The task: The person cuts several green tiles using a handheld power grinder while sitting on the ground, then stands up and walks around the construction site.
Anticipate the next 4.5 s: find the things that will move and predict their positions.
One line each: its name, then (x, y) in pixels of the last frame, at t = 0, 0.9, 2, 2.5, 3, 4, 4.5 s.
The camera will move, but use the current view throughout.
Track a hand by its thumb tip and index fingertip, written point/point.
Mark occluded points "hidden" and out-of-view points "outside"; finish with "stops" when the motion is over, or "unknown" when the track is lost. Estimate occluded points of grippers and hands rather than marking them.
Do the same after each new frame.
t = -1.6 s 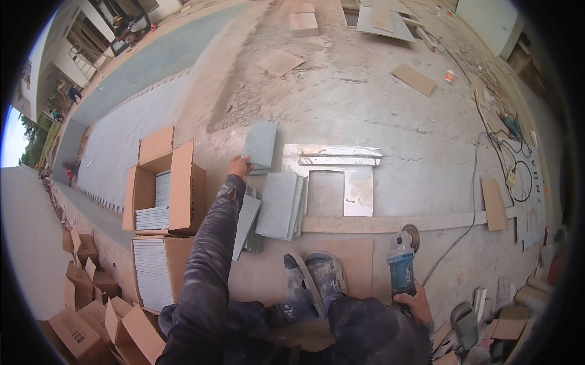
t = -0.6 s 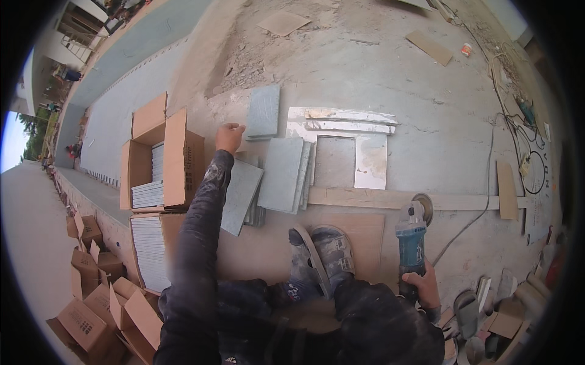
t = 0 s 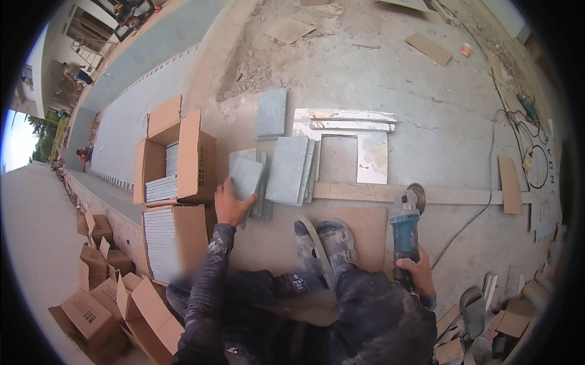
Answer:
blue angle grinder: (405, 233) (420, 234) (424, 234) (423, 232) (422, 231) (413, 229) (382, 210)
green stone tile: (245, 181) (309, 171) (367, 181) (363, 188) (368, 185) (377, 183) (381, 175)
left hand: (253, 197)/(229, 179) (276, 166)/(317, 156) (375, 196)/(356, 171) (331, 204)/(326, 194) (366, 220)/(365, 217) (367, 214)/(368, 210) (364, 215)/(368, 214)
right hand: (401, 262)/(403, 249) (413, 262)/(415, 251) (417, 262)/(419, 251) (416, 260)/(418, 249) (414, 259)/(416, 249) (405, 258)/(408, 246) (375, 241)/(381, 226)

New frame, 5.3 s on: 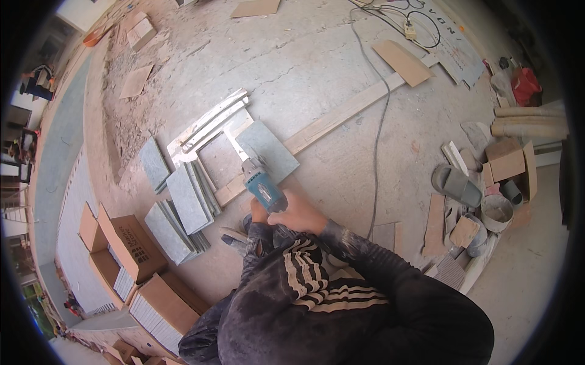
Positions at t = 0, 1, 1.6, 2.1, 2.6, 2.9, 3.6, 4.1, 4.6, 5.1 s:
blue angle grinder: (263, 188) (257, 170) (266, 174) (271, 170) (271, 168) (266, 157) (272, 181) (251, 173) (282, 187) (335, 199)
green stone tile: (268, 152) (268, 150) (268, 150) (268, 148) (267, 148) (266, 148) (255, 149) (255, 148) (255, 149) (248, 152)
left hand: (273, 195)/(274, 194) (268, 188)/(273, 184) (268, 188)/(274, 185) (269, 185)/(277, 185) (268, 186)/(275, 186) (269, 185)/(276, 185) (251, 188)/(257, 186) (253, 190)/(258, 185) (253, 187)/(258, 186) (242, 178)/(245, 176)
right hand: (274, 218)/(279, 204) (271, 196)/(277, 179) (276, 203)/(281, 188) (286, 196)/(289, 180) (281, 198)/(288, 184) (278, 184)/(282, 171) (292, 208)/(291, 188) (272, 195)/(270, 177) (302, 212)/(299, 192) (349, 229)/(345, 210)

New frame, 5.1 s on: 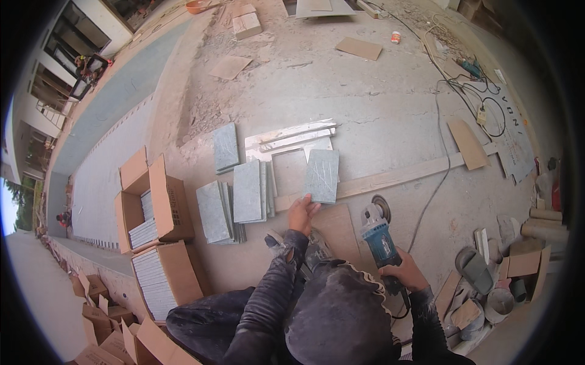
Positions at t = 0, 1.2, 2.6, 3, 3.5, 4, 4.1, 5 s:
blue angle grinder: (380, 243) (380, 222) (372, 223) (377, 222) (386, 220) (389, 219) (389, 218) (369, 213)
green stone tile: (322, 176) (225, 145) stops
green stone tile: (247, 192) (247, 192) (251, 183) (271, 190) (307, 185) (319, 174) (320, 175) (332, 182)
left hand: (306, 196)/(308, 196) (217, 161)/(216, 165) (257, 195)/(235, 184) (244, 195)/(281, 180) (309, 190)/(300, 182) (332, 188)/(312, 177) (332, 188)/(312, 177) (329, 214)/(332, 215)
right hand: (383, 271)/(384, 254) (382, 250)/(384, 239) (373, 251)/(374, 240) (377, 251)/(379, 241) (385, 247)/(387, 238) (389, 245)/(390, 237) (389, 244)/(390, 236) (370, 240)/(371, 230)

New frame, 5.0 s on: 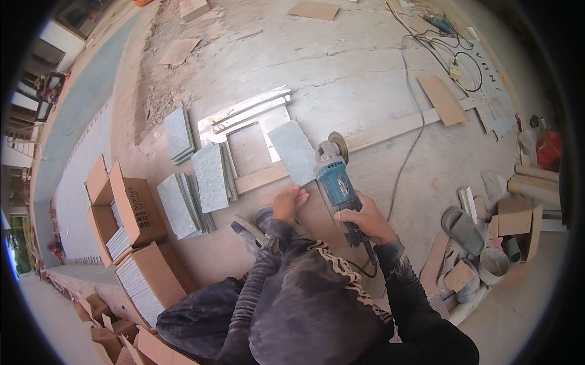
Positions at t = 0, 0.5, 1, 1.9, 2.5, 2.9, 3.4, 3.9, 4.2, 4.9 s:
blue angle grinder: (335, 183) (290, 185) (290, 190) (279, 162) (297, 184) (286, 160) (308, 184) (295, 156) (317, 182) (284, 168)
green stone tile: (295, 152) (293, 152) (292, 151) (296, 151) (294, 151) (295, 151) (295, 150) (296, 151) (294, 148) (285, 144)
left hand: (296, 187)/(300, 188) (297, 200)/(297, 196) (295, 196)/(295, 193) (292, 189)/(295, 186) (290, 192)/(296, 188) (289, 189)/(295, 189) (290, 188)/(297, 189) (293, 188)/(297, 189) (293, 187)/(297, 187) (273, 182)/(278, 182)
right hand: (340, 214)/(341, 202) (295, 215)/(301, 202) (296, 221)/(301, 210) (286, 192)/(296, 181) (303, 213)/(307, 198) (294, 188)/(303, 176) (313, 214)/(317, 200) (304, 184)/(308, 175) (327, 210)/(331, 197) (298, 194)/(299, 177)

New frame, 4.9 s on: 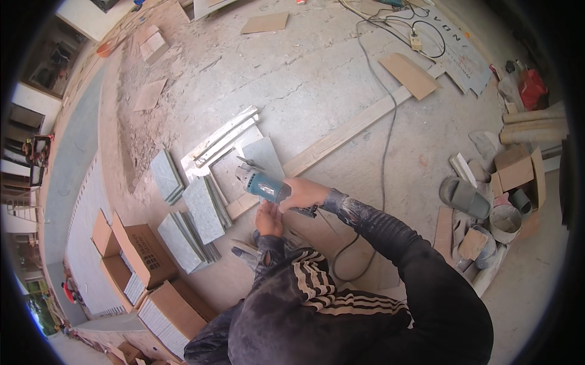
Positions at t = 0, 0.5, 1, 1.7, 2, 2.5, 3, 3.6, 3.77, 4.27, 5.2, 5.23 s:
blue angle grinder: (265, 186) (266, 188) (301, 202) (343, 208) (336, 196) (334, 194) (328, 194) (318, 196) (315, 197) (322, 192) (332, 186) (331, 185)
green stone tile: (264, 162) (263, 163) (265, 166) (184, 165) (164, 173) (166, 173) (163, 175) stops
green stone tile: (204, 210) (204, 210) (204, 210) (204, 210) (204, 210) (204, 210) (204, 210) (200, 206) (195, 206) (199, 210) (235, 182) (240, 179)
left hand: (262, 201)/(267, 200) (263, 202)/(267, 200) (264, 200)/(267, 198) (183, 193)/(186, 192) (161, 193)/(164, 192) (164, 190)/(168, 193) (154, 190)/(163, 198) (220, 207)/(193, 207) (213, 212)/(189, 211) (181, 224)/(205, 195) (234, 183)/(240, 176) (243, 181)/(241, 175)
right hand: (284, 207)/(283, 191) (285, 208)/(283, 191) (321, 225)/(319, 209) (358, 235)/(355, 220) (349, 224)/(347, 209) (348, 225)/(345, 208) (341, 223)/(338, 207) (332, 224)/(328, 210) (329, 223)/(326, 209) (334, 220)/(332, 206) (342, 213)/(340, 201) (343, 212)/(341, 201)

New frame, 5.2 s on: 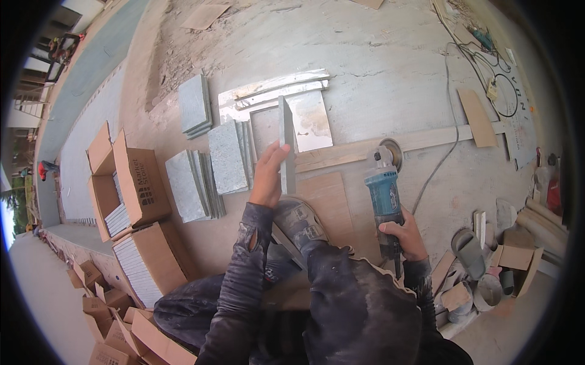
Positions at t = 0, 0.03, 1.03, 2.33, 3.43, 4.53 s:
blue angle grinder: (384, 194) (384, 194) (387, 193) (315, 187) (315, 166) (328, 168)
green stone tile: (286, 146) (292, 145) (315, 146) (317, 141) stops
left hand: (287, 147)/(289, 139) (296, 149)/(289, 138) (290, 178)/(286, 173) (314, 187)/(316, 187) (311, 184)/(316, 180) (314, 181)/(318, 183)
right hand: (384, 226)/(384, 213) (384, 227)/(384, 213) (387, 225)/(386, 213) (314, 221)/(322, 207) (319, 200)/(326, 184) (332, 201)/(338, 185)

